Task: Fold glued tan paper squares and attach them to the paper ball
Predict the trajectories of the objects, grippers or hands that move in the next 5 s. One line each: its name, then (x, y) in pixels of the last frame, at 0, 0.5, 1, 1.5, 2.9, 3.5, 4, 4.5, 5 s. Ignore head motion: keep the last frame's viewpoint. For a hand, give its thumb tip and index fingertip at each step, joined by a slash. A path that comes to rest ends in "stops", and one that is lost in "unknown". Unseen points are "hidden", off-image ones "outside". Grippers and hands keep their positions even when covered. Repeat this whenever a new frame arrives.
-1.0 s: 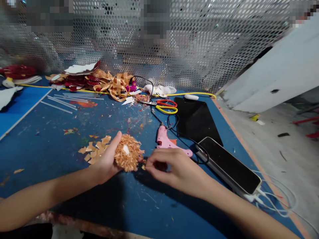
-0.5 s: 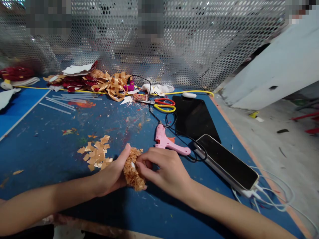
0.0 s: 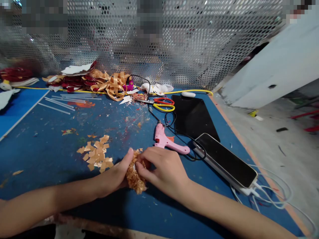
ruffled tan paper ball: (135, 173) (136, 174) (130, 169) (127, 160) (130, 163) (130, 163) (130, 163) (132, 165) (116, 147)
pink hot glue gun: (165, 140) (165, 140) (162, 139) (181, 193) (164, 197) (164, 198) (166, 200) (165, 198) (178, 160)
left hand: (136, 147)/(151, 166) (130, 147)/(150, 170) (120, 156)/(143, 167) (120, 150)/(138, 155) (121, 156)/(142, 152) (120, 158)/(139, 149) (119, 158)/(137, 151) (125, 163)/(141, 159) (102, 135)/(127, 140)
right hand: (140, 160)/(141, 165) (151, 152)/(157, 158) (169, 147)/(166, 136) (181, 177)/(170, 173) (168, 183)/(163, 192) (169, 185)/(162, 191) (170, 187)/(166, 196) (169, 185)/(158, 188) (187, 166)/(180, 154)

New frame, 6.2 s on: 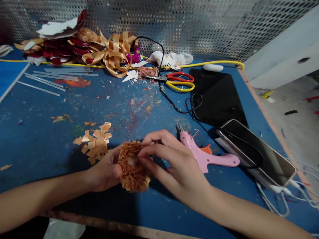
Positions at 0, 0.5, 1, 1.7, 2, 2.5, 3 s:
ruffled tan paper ball: (134, 167) (136, 171) (125, 154) (124, 153) (128, 156) (121, 152) (124, 153)
folded tan paper piece: hidden hidden (147, 142) (152, 136) (151, 136) (145, 145) (147, 150)
left hand: (121, 172)/(145, 151) (125, 178)/(147, 153) (105, 129)/(145, 145) (108, 135)/(138, 141) (109, 146)/(139, 143) (97, 132)/(139, 140) (105, 141)/(134, 139)
right hand: (144, 156)/(139, 160) (142, 158)/(142, 163) (154, 141)/(150, 142) (160, 135)/(160, 141) (157, 138)/(155, 142) (151, 142)/(149, 148) (150, 149)/(151, 155)

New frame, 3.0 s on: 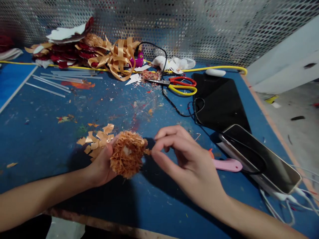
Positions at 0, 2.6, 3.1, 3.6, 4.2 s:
ruffled tan paper ball: (127, 154) (131, 159) (134, 163) (130, 171) (131, 172)
pink hot glue gun: (217, 163) (200, 158) (201, 160) (188, 206) (181, 206)
left hand: (110, 142)/(137, 140) (114, 160)/(142, 148) (116, 178)/(143, 136) (119, 145)/(157, 181) (120, 145)/(161, 177)
right hand: (153, 150)/(154, 156) (206, 167)/(191, 150) (221, 163)/(201, 151) (202, 191)/(175, 181) (199, 189)/(183, 191)

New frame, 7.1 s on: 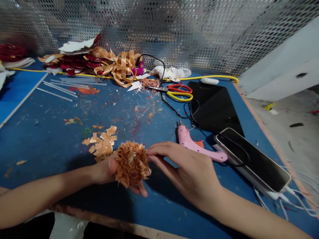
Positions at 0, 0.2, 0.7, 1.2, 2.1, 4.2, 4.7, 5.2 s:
ruffled tan paper ball: (132, 164) (130, 163) (133, 161) (135, 161) (124, 143) (135, 158) (130, 164) (132, 164)
pink hot glue gun: (192, 144) (192, 144) (192, 144) (192, 144) (192, 144) (243, 150) (190, 194) (185, 196)
folded tan paper piece: (147, 154) (140, 155) (140, 152) hidden hidden hidden hidden hidden
left hand: (112, 164)/(150, 167) (114, 163)/(151, 173) (122, 169)/(151, 165) (123, 169)/(151, 162) (103, 137)/(137, 141) (120, 179)/(137, 126) (111, 153)/(155, 158) (119, 147)/(150, 180)
right hand: (154, 156)/(146, 158) (145, 154)/(141, 157) (147, 151)/(142, 154) (151, 149)/(151, 152) (149, 140)/(147, 143) (213, 156)/(200, 143) (201, 182)/(180, 182) (197, 179)/(181, 188)

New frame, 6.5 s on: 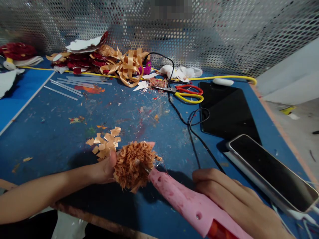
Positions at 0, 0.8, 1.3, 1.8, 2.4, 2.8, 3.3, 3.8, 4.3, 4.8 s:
ruffled tan paper ball: (134, 165) (134, 166) (133, 165) (113, 134) (132, 155) (132, 158) (133, 158) (137, 169) (136, 170) (125, 150)
pink hot glue gun: (194, 207) (189, 212) (190, 213) (220, 166) (207, 151) stops
folded tan paper piece: hidden hidden hidden hidden (152, 155) (151, 157) (160, 161) (148, 166) (142, 171) hidden
left hand: (112, 149)/(153, 167) (111, 152)/(151, 161) (109, 151)/(149, 160) (94, 119)/(124, 115) (116, 142)/(142, 149) (112, 140)/(144, 148) (116, 144)/(148, 150) (123, 162)/(153, 160) (122, 162)/(154, 157) (107, 135)/(140, 137)
right hand: (208, 187)/(192, 199) (210, 199)/(190, 200) (210, 198)/(191, 202) (220, 162)/(211, 153) (159, 157)/(159, 159) (160, 163)/(151, 161) (167, 165)/(161, 166) (154, 171)/(149, 173) (151, 179)/(143, 177) (157, 152)/(154, 149)

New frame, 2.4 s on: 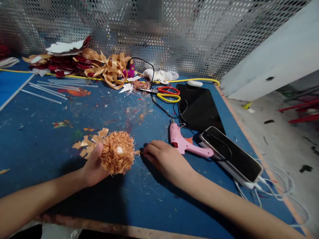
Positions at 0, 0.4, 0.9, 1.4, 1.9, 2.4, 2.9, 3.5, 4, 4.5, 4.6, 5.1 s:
ruffled tan paper ball: (118, 153) (118, 155) (119, 156) (122, 165) (122, 166) (110, 148) (115, 154) (115, 158) (118, 156) (117, 157) (117, 157) (112, 153)
folded tan paper piece: (139, 153) (137, 154) (143, 155) (133, 161) (128, 167) hidden hidden hidden hidden hidden hidden hidden
folded tan paper piece: hidden hidden hidden hidden hidden (137, 153) hidden hidden (138, 140) (124, 150) (123, 152) hidden
left hand: (101, 141)/(127, 146) (98, 140)/(129, 145) (102, 144)/(133, 147) (108, 159)/(138, 155) (107, 159)/(139, 153) (92, 135)/(124, 135) (99, 140)/(128, 142) (100, 143)/(133, 145) (102, 144)/(128, 146) (103, 144)/(127, 146) (105, 145)/(128, 146) (93, 143)/(124, 141)
right hand: (145, 154)/(145, 155) (144, 157)/(137, 157) (149, 158)/(144, 159) (137, 165)/(134, 167) (136, 173)/(129, 172) (143, 148)/(140, 147) (146, 147)/(143, 151) (135, 151)/(130, 149) (141, 143)/(141, 143) (130, 149)/(127, 153) (129, 150)/(127, 153) (138, 142)/(141, 141)

